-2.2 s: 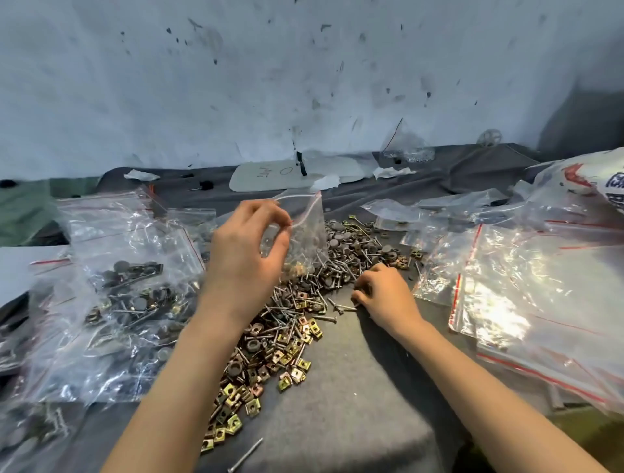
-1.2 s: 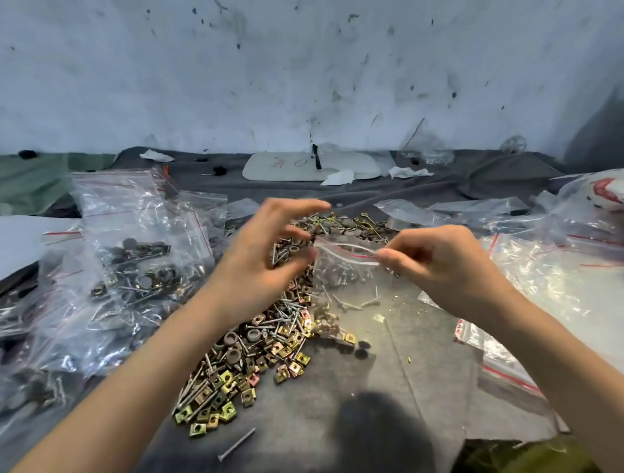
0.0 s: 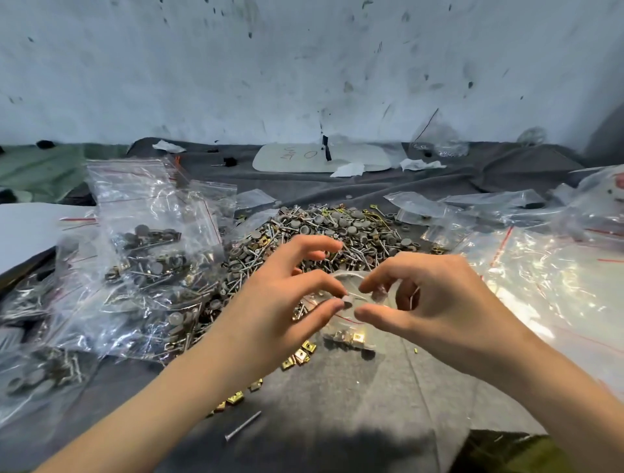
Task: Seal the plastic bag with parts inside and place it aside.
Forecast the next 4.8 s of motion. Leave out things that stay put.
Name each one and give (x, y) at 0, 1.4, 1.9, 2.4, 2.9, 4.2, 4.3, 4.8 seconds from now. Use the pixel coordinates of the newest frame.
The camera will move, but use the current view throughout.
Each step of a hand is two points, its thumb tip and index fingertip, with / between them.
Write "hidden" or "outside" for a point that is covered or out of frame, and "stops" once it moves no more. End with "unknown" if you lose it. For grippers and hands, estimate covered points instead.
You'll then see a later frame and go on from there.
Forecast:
left hand: (344, 306)/(341, 298) (349, 282)/(345, 268) (266, 302)/(274, 276) (289, 298)/(288, 288) (320, 257)/(321, 246) (284, 297)/(274, 293) (292, 278)/(281, 277) (331, 263)/(320, 263)
right hand: (350, 316)/(351, 293) (355, 284)/(358, 289) (364, 282)/(363, 287) (364, 284)/(365, 289) (360, 288)/(359, 291) (357, 292)/(355, 295) stops

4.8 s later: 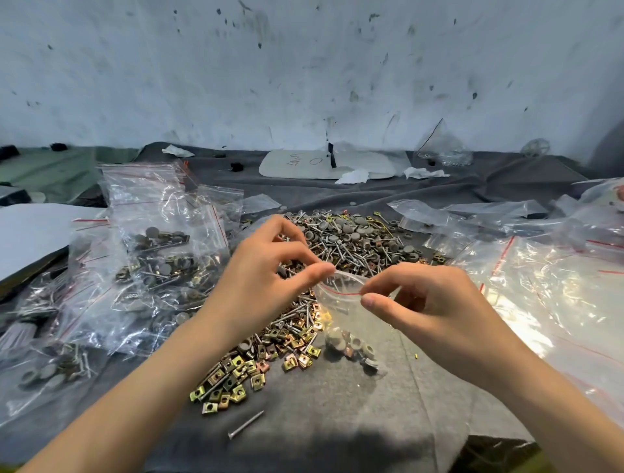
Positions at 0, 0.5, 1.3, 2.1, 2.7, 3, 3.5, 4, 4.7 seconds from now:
clear zip bag with red stripe, holding parts: (351, 322) (349, 320) (349, 321) (356, 311) (375, 309) (375, 318) (378, 321) (378, 331) (376, 337)
left hand: (334, 268)/(324, 267) (258, 315)/(266, 304) (278, 285)/(288, 268) (328, 274)/(335, 266) (341, 276)/(359, 235) (344, 279)/(339, 276) (348, 285)/(343, 290) (374, 301)/(366, 301) (374, 308)/(368, 308)
right hand: (357, 300)/(358, 301) (357, 298)/(357, 302) (358, 300)/(355, 301) (385, 281)/(388, 280) (409, 271)/(408, 254) (407, 282)/(410, 283) (413, 287)/(419, 293) (377, 310)/(383, 308) (376, 318)/(383, 316)

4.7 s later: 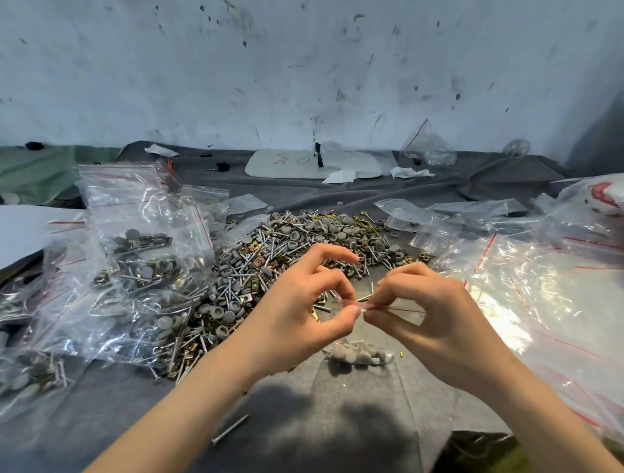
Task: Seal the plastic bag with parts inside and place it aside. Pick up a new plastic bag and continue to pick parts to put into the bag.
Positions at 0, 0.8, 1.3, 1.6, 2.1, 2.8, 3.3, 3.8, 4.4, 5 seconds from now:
clear zip bag with red stripe, holding parts: (361, 336) (358, 335) (354, 336) (356, 332) (164, 178) (129, 210) stops
clear plastic zip bag: hidden hidden hidden hidden (444, 285) (449, 285) (394, 319) (413, 351) (410, 355) (405, 358)
left hand: (358, 308)/(352, 308) (359, 305)/(340, 316) (355, 309)/(324, 325) (346, 306)/(328, 324) (101, 114)/(109, 124) (386, 330)/(393, 290) (347, 298)/(342, 283) (369, 325)/(381, 315) (385, 330)/(393, 314) (378, 332)/(387, 309)
right hand: (360, 318)/(367, 316) (371, 316)/(380, 315) (387, 304)/(393, 312) (388, 297)/(389, 301) (430, 287)/(431, 290) (468, 295)/(468, 282) (430, 301)/(417, 293) (401, 304)/(400, 320) (392, 323)/(394, 340) (386, 331)/(392, 346)

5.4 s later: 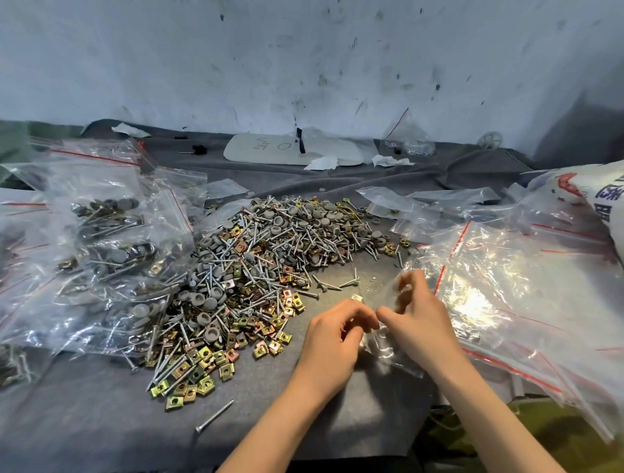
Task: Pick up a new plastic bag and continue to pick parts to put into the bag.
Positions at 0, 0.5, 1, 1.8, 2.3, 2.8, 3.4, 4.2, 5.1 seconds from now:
clear plastic zip bag: (392, 336) (414, 353) (399, 357) (367, 312) (358, 293) (351, 278) (341, 265) (327, 283) (317, 291)
silver screw: (349, 284) (350, 283) (350, 283) (357, 327) (357, 320) hidden hidden hidden hidden
left hand: (355, 328)/(376, 328) (375, 318)/(366, 335) (365, 310)/(362, 321) (323, 296)/(329, 296) (321, 288)/(327, 285) (334, 287)/(334, 282) (302, 287)/(310, 273) (295, 276)/(303, 266) (283, 282)/(289, 270)
right hand: (379, 311)/(389, 292) (384, 301)/(379, 306) (356, 282)/(353, 278) (374, 248)/(362, 244) (385, 263)/(380, 256) (350, 230)/(328, 218) (370, 227)/(359, 220) (351, 202)/(346, 199) (313, 292)/(319, 287)

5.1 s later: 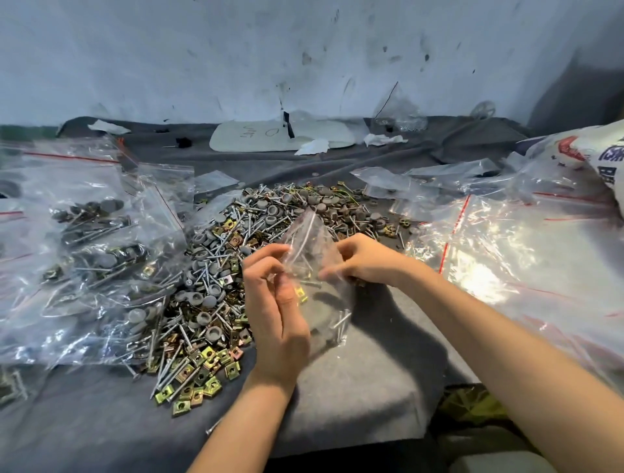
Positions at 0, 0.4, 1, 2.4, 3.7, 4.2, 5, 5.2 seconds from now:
clear plastic zip bag: (320, 281) (319, 284) (325, 281) (332, 284) (322, 286) (323, 285) (321, 286) (329, 284)
left hand: (283, 275)/(289, 261) (284, 274)/(293, 262) (290, 268)/(301, 259) (297, 267)/(302, 257) (287, 274)/(296, 264) (293, 274)/(300, 262) (291, 273)/(300, 260) (306, 274)/(312, 261)
right hand: (315, 282)/(321, 276) (332, 249)/(333, 251) (302, 192)/(298, 188) (290, 209)/(293, 202) (304, 274)/(314, 270) (331, 228)/(324, 228) (348, 277)/(346, 274) (348, 208)/(347, 204)

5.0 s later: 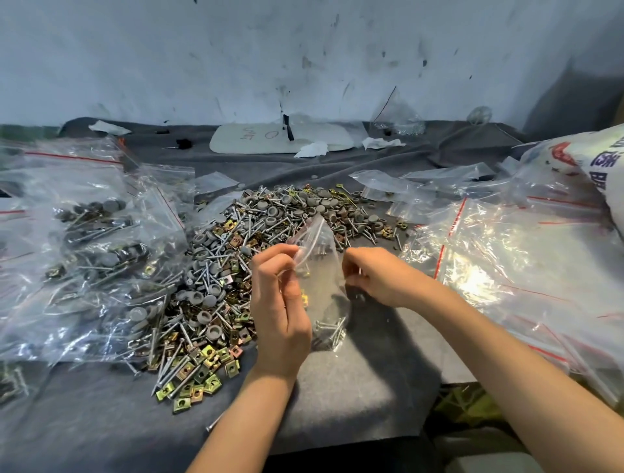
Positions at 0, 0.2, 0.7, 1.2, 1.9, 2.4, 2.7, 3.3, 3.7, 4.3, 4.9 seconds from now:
gray round cap: hidden hidden hidden hidden hidden hidden hidden (320, 210) (297, 236) hidden hidden
left hand: (291, 273)/(300, 259) (306, 273)/(311, 260) (300, 273)/(306, 262) (277, 273)/(284, 261) (284, 272)/(294, 260) stops
right hand: (346, 277)/(345, 274) (347, 209)/(346, 205) (338, 193)/(331, 190) (310, 247)/(316, 252) (322, 205)/(314, 194) (324, 203)/(317, 201) (320, 245)/(317, 246) (320, 217)/(324, 212) (297, 230)/(291, 227) (294, 269)/(295, 271) (305, 204)/(310, 189)

